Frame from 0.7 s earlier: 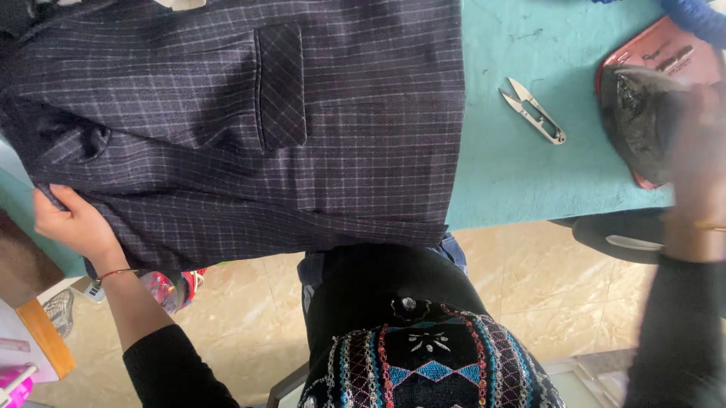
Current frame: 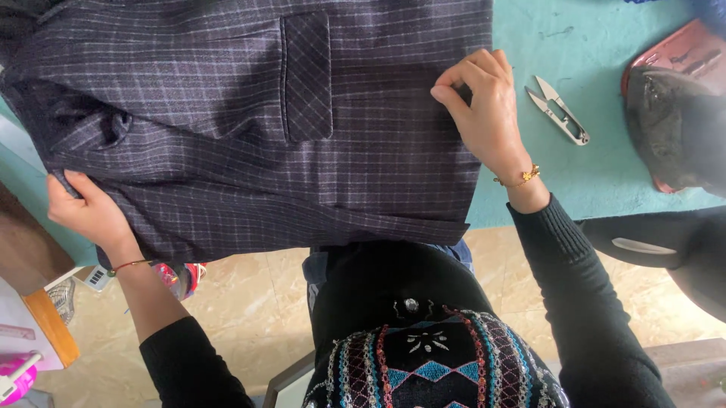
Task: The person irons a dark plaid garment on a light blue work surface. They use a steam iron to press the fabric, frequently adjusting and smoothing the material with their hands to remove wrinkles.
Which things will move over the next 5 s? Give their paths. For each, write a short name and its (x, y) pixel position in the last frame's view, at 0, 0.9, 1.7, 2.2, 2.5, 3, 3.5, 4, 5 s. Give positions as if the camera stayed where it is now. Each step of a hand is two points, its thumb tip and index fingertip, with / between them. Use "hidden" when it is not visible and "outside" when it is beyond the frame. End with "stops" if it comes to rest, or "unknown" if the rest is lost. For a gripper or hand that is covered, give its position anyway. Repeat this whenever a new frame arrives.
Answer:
dark plaid jacket: (270, 127) (254, 128) (256, 126) (254, 128) (259, 132) (272, 136) (278, 136) (278, 136) (274, 107)
left hand: (66, 173)/(75, 182) (55, 184)/(62, 197) (48, 181)/(62, 195) (40, 181)/(56, 194) (43, 182)/(56, 197) (47, 179)/(60, 196) (46, 177)/(62, 193) (47, 177)/(62, 194) (146, 89)/(145, 80)
right hand: (437, 84)/(440, 94) (453, 96)/(455, 98) (534, 99)/(528, 121) (471, 118)/(471, 83) (465, 177)/(456, 136) (405, 89)/(401, 91) (400, 84)/(409, 91) (472, 99)/(483, 46) (491, 134)/(499, 111)

